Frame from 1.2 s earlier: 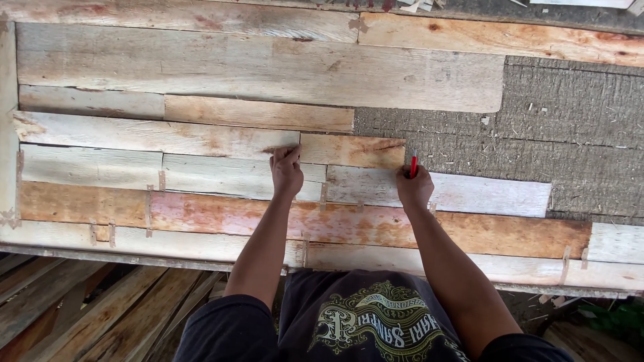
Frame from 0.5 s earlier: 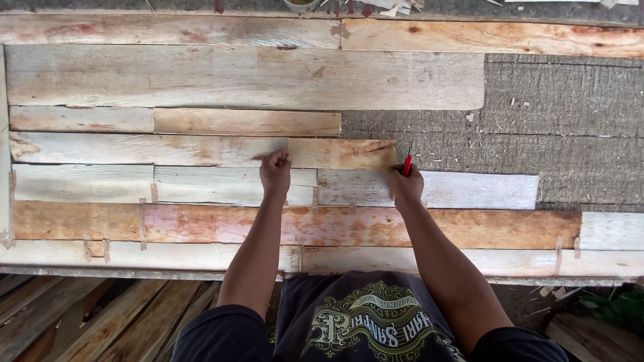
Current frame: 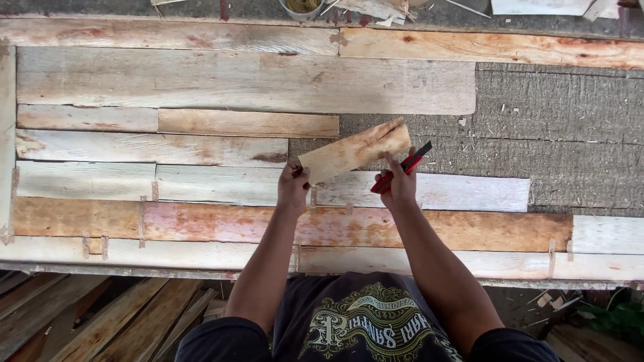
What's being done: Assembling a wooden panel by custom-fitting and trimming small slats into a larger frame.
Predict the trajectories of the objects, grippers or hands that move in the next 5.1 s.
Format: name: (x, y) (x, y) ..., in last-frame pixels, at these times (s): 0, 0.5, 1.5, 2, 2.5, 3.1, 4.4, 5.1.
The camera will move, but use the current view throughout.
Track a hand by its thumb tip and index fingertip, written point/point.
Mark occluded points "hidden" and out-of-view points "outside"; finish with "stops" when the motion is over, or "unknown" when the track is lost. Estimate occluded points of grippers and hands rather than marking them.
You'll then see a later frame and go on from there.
short tan wooden slat: (354, 151) (349, 124) (332, 154) stops
red utility knife: (401, 168) (374, 174) (395, 153) (392, 163) stops
left hand: (307, 168)/(303, 166) (342, 187)/(335, 180) (319, 173)/(310, 154) (328, 177)/(322, 153) (328, 177)/(319, 152) stops
right hand: (389, 153)/(412, 148) (356, 176)/(362, 167) (383, 160)/(396, 154) (379, 166)/(386, 170) (374, 172)/(382, 171) (375, 173)/(381, 170) (373, 170)/(378, 165) (375, 168)/(379, 164)

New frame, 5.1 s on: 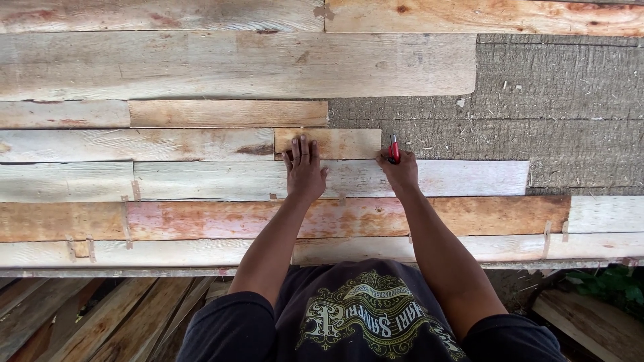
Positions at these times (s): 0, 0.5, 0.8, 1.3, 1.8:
red utility knife: (394, 152) (394, 151) (399, 151) (393, 159) (393, 191)
left hand: (327, 168)/(314, 141) (326, 167)/(314, 139) (327, 167)/(314, 137) (340, 177)/(325, 145) (348, 215)/(340, 184)
right hand: (378, 158)/(383, 153) (377, 158)/(383, 151) (380, 159)/(391, 149) (380, 172)/(394, 152) (391, 207)/(404, 184)

